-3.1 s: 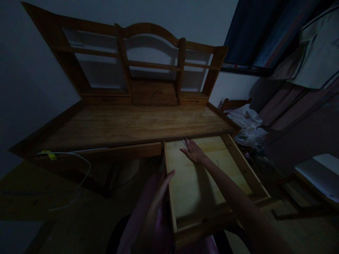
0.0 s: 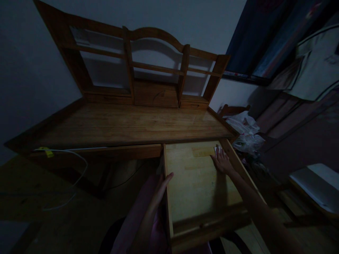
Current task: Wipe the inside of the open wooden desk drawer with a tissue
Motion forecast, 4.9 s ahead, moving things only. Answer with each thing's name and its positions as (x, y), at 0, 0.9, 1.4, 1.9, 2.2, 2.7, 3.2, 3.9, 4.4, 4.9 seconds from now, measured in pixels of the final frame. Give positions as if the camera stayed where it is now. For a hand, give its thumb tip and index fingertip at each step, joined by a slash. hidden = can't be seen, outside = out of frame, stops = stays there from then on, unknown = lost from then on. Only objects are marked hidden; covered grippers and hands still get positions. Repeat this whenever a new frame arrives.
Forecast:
white tissue: (218, 150) (174, 148) (173, 156) (193, 148) (213, 146) (213, 160) (184, 150) (174, 148) (204, 145) (211, 145)
right hand: (213, 158)/(217, 148) (170, 160)/(172, 146) (175, 171)/(172, 156) (193, 158)/(192, 147) (211, 155)/(212, 145) (210, 171)/(213, 159) (180, 162)/(182, 149) (174, 158)/(173, 147) (203, 152)/(203, 143) (211, 152)/(208, 144)

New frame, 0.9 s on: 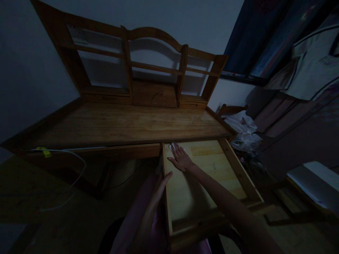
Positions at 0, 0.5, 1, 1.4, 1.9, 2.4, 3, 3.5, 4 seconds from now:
white tissue: (173, 147) (172, 155) (192, 147) (212, 145) (212, 158) (183, 149) (173, 147) (203, 144) (210, 144)
right hand: (170, 159)/(171, 146) (174, 170)/(172, 155) (192, 157)/(191, 146) (210, 154)/(210, 144) (209, 169)/(211, 157) (180, 161)/(181, 148) (173, 157)/(172, 146) (202, 151)/(202, 142) (210, 151)/(207, 143)

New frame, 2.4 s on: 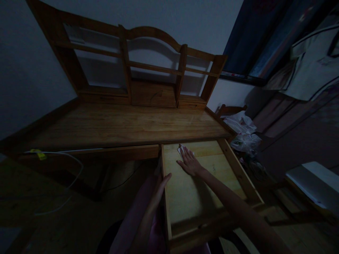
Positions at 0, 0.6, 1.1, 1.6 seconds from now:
white tissue: (182, 150) (172, 148) (202, 145) (210, 145)
right hand: (179, 162)/(180, 149) (172, 159)/(171, 147) (201, 152)/(201, 142) (209, 152)/(206, 144)

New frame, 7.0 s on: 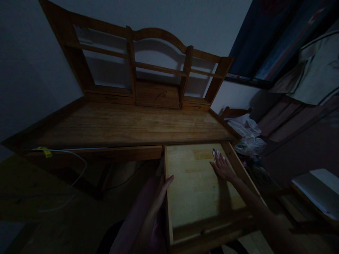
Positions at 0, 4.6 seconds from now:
white tissue: (217, 155) (207, 146)
right hand: (214, 165)/(215, 154) (208, 154)/(202, 148)

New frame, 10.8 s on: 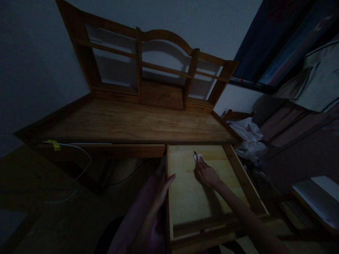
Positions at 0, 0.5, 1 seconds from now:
white tissue: (198, 158) (174, 152) (183, 160)
right hand: (198, 169)/(196, 157) (173, 164)/(173, 152) (189, 171)/(183, 160)

